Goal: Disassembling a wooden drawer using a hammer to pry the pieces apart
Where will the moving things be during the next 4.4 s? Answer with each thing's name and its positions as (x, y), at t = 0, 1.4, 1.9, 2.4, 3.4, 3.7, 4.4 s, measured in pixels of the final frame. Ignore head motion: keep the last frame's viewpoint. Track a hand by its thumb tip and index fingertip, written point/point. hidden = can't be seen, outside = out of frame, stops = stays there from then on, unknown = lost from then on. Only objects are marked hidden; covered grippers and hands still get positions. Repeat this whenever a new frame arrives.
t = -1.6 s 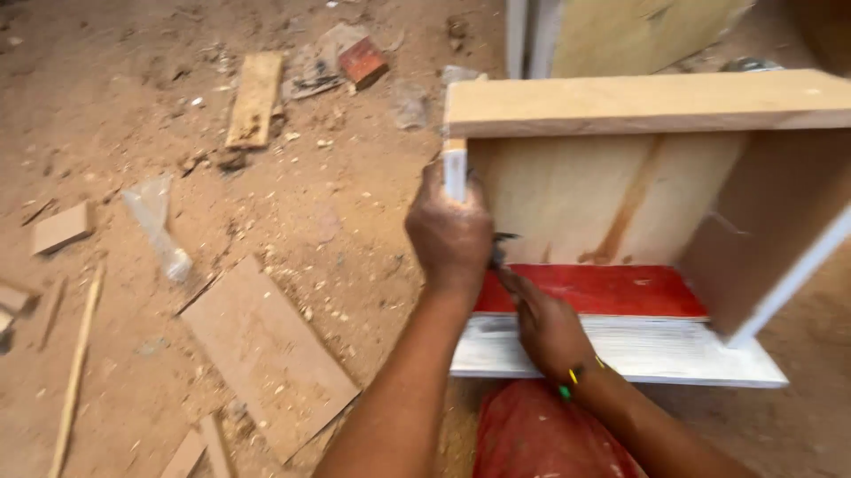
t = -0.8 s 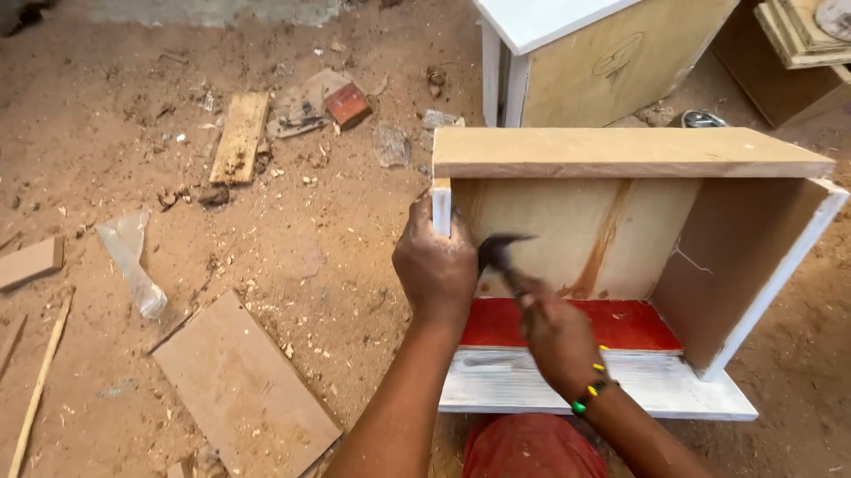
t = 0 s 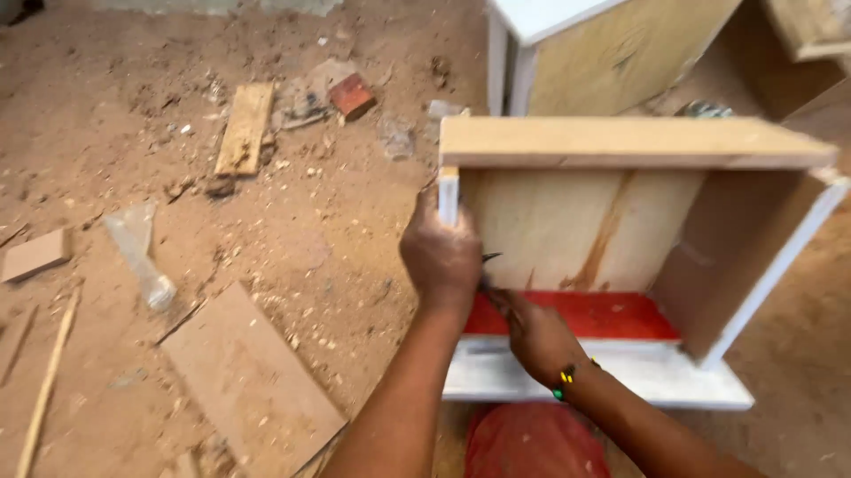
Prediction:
metal claw hammer: (492, 291) (604, 290) (609, 287) (634, 276) (650, 251) (619, 247) (610, 262)
left hand: (462, 206)/(450, 195) (468, 207)/(452, 191) (469, 198)/(455, 184) (466, 206)/(454, 191) (466, 199)/(454, 184) (467, 197)/(449, 182) (467, 193)/(449, 177)
right hand: (516, 314)/(495, 292) (649, 312)/(639, 307) (647, 305)/(632, 297) (666, 295)/(646, 273) (637, 294)/(618, 269) (640, 282)/(626, 255) (643, 323)/(626, 306)

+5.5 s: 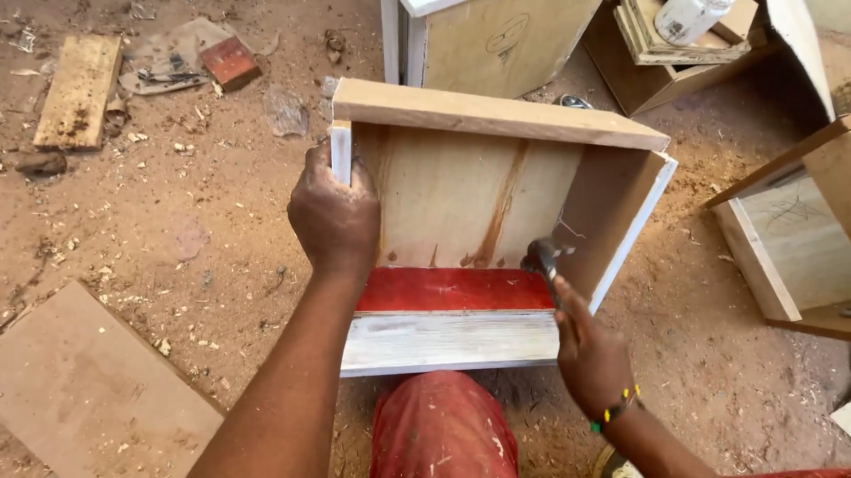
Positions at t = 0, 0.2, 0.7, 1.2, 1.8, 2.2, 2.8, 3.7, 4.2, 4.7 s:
metal claw hammer: (552, 281) (500, 338) (581, 278) (557, 304) (575, 289) (550, 280) (549, 275) (537, 258) (509, 268) (501, 253)
right hand: (559, 319)/(554, 287) (543, 358)/(507, 336) (582, 299)/(582, 272) (552, 310)/(570, 299) (557, 309)/(584, 289) (560, 301)/(552, 280) (561, 293)/(554, 276) (534, 283)/(539, 262) (530, 278)/(516, 271) (527, 260)/(516, 250)

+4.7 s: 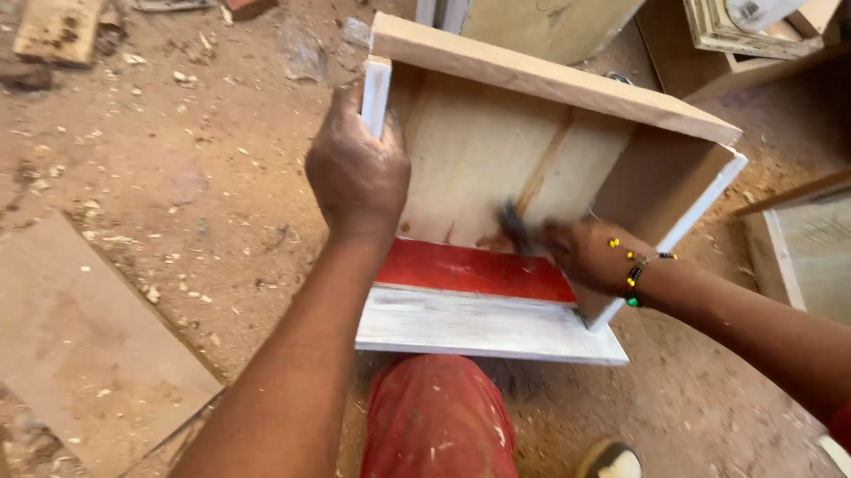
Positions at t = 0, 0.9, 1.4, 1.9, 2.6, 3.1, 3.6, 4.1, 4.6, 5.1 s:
wooden drawer with white front and red inner panel: (521, 199) (468, 208) (440, 259) (441, 246) (474, 236) (474, 236) (455, 249) (470, 236) (477, 236) (441, 246)
metal claw hammer: (527, 239) (553, 325) (532, 310) (533, 292) (531, 273) (522, 282) (521, 292) (504, 309) (474, 306) (538, 299)
left hand: (387, 120)/(369, 98) (319, 208)/(267, 204) (170, 319)/(172, 304) (490, 128)/(445, 153) (485, 118)/(453, 147) (494, 122)/(468, 147) (483, 122)/(450, 149) (470, 123)/(452, 159) (475, 123)/(455, 145) (464, 113)/(433, 144)
right hand: (555, 250)/(543, 237) (548, 334)/(546, 332) (518, 325)/(542, 291) (532, 304)/(529, 286) (522, 290)/(521, 282) (521, 298)/(510, 293) (508, 299)/(509, 321) (512, 269)/(525, 285) (495, 275)/(507, 286) (525, 277)/(535, 287)

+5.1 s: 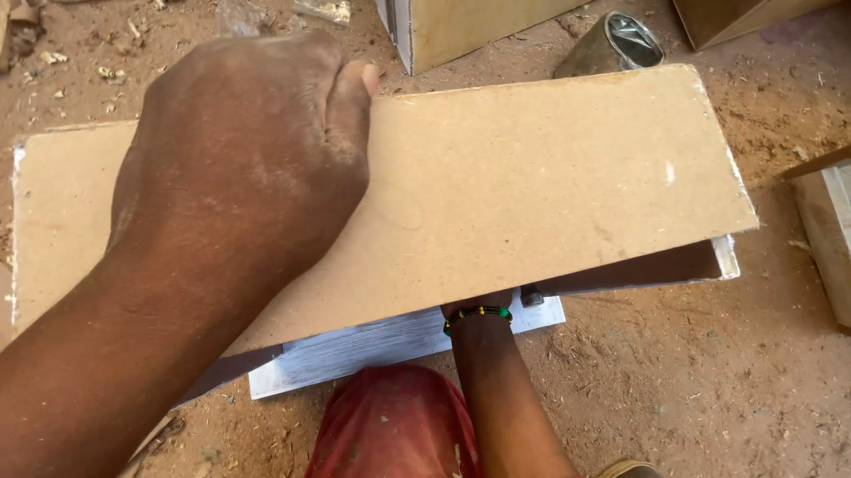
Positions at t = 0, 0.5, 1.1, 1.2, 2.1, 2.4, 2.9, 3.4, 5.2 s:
wooden drawer with white front and red inner panel: (399, 246) (399, 231) (408, 233) (409, 231) (416, 232) (397, 238) (407, 237) (399, 234) (398, 241)
metal claw hammer: (529, 296) (510, 282) (517, 306) (518, 306) (498, 309) (483, 318) (448, 340) (431, 358) (423, 334)
left hand: (351, 69)/(328, 120) (361, 397)/(440, 173) (364, 347)/(388, 138) (373, 342)/(387, 141) (373, 336)/(392, 134) (362, 349)/(383, 138) (372, 343)/(383, 145) (354, 351)/(386, 155) (344, 372)/(398, 148)
right hand: (514, 270)/(524, 282) (480, 262)/(486, 269) (469, 261)/(474, 266) (466, 263)/(471, 267) (456, 276)/(459, 277) (473, 278)/(476, 279) (485, 315)/(489, 315) (453, 315)/(464, 313) (468, 297)/(472, 291)

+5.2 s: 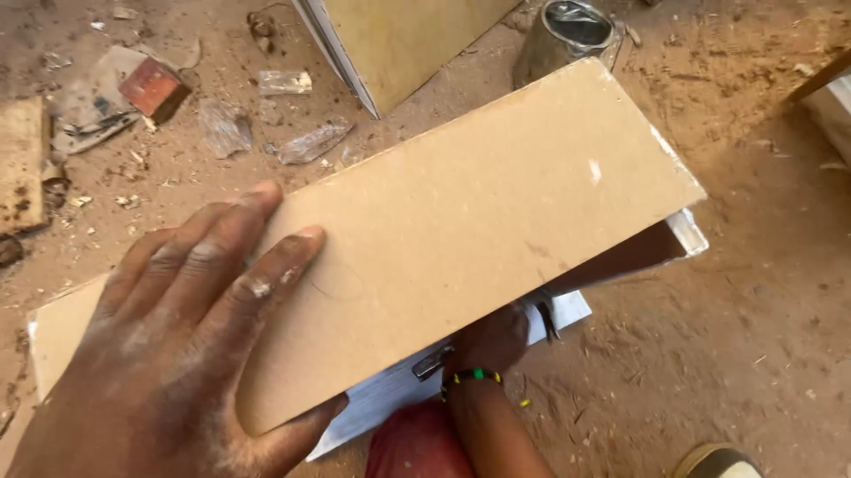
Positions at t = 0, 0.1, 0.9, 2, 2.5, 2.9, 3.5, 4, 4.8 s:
wooden drawer with white front and red inner panel: (386, 279) (379, 263) (400, 289) (367, 307) (377, 324) (365, 328) (397, 304) (362, 254) (376, 236)
metal claw hammer: (445, 356) (432, 345) (506, 287) (540, 265) (513, 283) (515, 336) (483, 274) (500, 216) (483, 223)
left hand: (329, 429)/(302, 226) (331, 425)/(301, 227) (347, 402)/(310, 237) (347, 405)/(301, 244) (350, 401)/(308, 239) (346, 406)/(307, 236) (327, 374)/(290, 188) (325, 169)/(346, 51) (323, 131)/(337, 37)
right hand: (480, 309)/(484, 302) (474, 298)/(474, 293) (500, 291)/(505, 277) (523, 292)/(528, 263) (512, 288)/(510, 273) (509, 329)/(493, 332) (470, 292)/(480, 262) (511, 242)/(508, 259) (494, 240)/(493, 247)

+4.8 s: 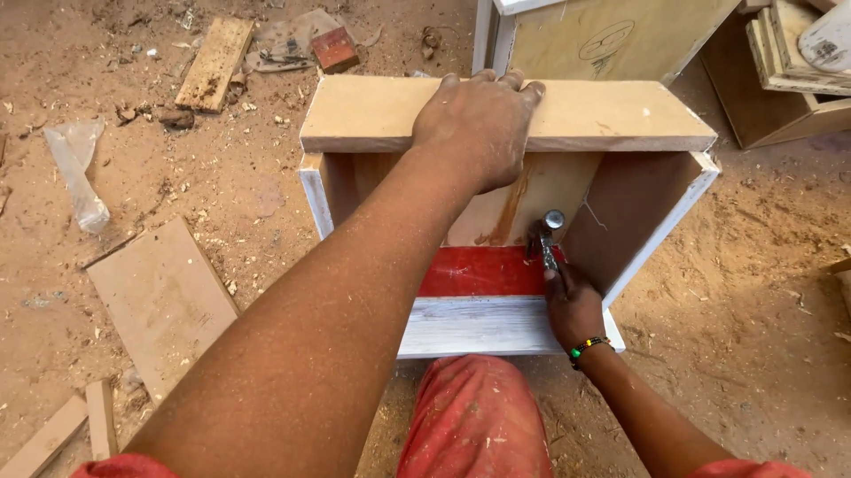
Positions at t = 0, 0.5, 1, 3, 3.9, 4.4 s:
wooden drawer with white front and red inner panel: (495, 219) (498, 229) (491, 223) (451, 208) (471, 212) (474, 209)
metal claw hammer: (548, 255) (572, 303) (583, 300) (520, 251) (556, 261) (559, 261)
left hand: (503, 138)/(537, 87) (500, 142)/(540, 95) (541, 178)/(513, 99) (539, 175)/(503, 129) (533, 166)/(496, 115) (537, 159)/(499, 106)
right hand: (552, 271)/(545, 277) (564, 309)/(560, 315) (576, 318)/(558, 313) (574, 287)/(557, 247) (562, 277)/(559, 253) (570, 288)/(563, 255)

